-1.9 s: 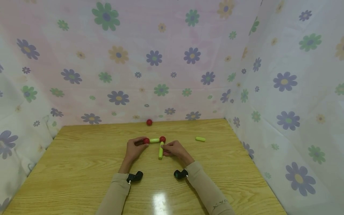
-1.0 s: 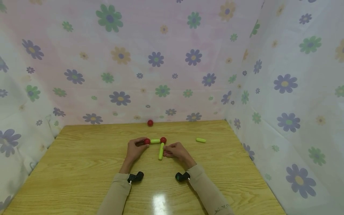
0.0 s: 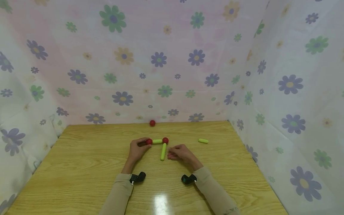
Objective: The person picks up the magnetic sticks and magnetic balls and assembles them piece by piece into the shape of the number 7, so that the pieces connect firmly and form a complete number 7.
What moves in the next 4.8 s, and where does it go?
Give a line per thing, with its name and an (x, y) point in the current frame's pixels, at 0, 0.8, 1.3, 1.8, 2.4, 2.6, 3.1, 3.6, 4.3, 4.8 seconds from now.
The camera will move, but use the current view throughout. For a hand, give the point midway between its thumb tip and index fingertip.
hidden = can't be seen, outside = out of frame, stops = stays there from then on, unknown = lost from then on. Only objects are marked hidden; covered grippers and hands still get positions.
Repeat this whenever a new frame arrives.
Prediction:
right hand: (171, 152) (184, 151) (198, 144) (211, 136) (209, 139) (208, 140) (208, 141) stops

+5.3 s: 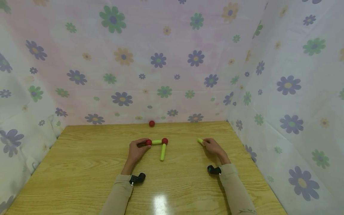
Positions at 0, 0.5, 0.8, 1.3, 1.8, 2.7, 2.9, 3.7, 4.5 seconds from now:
short green magnetic stick: (202, 142) (200, 146) (196, 150) (186, 156) (179, 160) (169, 167) (166, 168) (162, 166) (163, 166)
right hand: (206, 142) (205, 149) (201, 153) (190, 159) (182, 160) (172, 168) (169, 170) (165, 168) (165, 166)

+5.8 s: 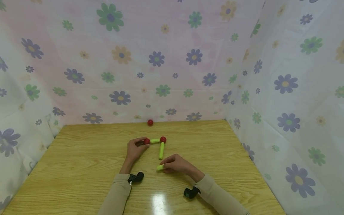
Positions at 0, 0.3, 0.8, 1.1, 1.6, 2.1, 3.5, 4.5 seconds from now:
short green magnetic stick: (161, 167) (161, 168) (161, 169) (160, 171) (162, 172) (162, 176) (161, 169) (161, 163)

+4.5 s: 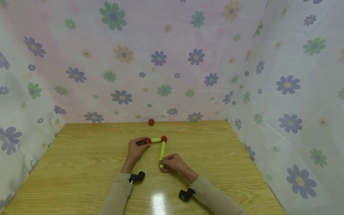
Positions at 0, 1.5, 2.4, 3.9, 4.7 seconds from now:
left hand: (152, 141) (151, 141) (151, 141) (150, 124) (156, 124)

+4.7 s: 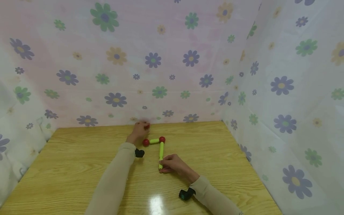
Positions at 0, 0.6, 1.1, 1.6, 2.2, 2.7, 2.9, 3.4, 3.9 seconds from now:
red magnetic ball: (147, 125) (138, 131) (133, 144) (132, 153) (144, 158) (150, 164) (152, 167) stops
left hand: (152, 127) (142, 132) (137, 144) (136, 153) (148, 158) (155, 165) (157, 167) stops

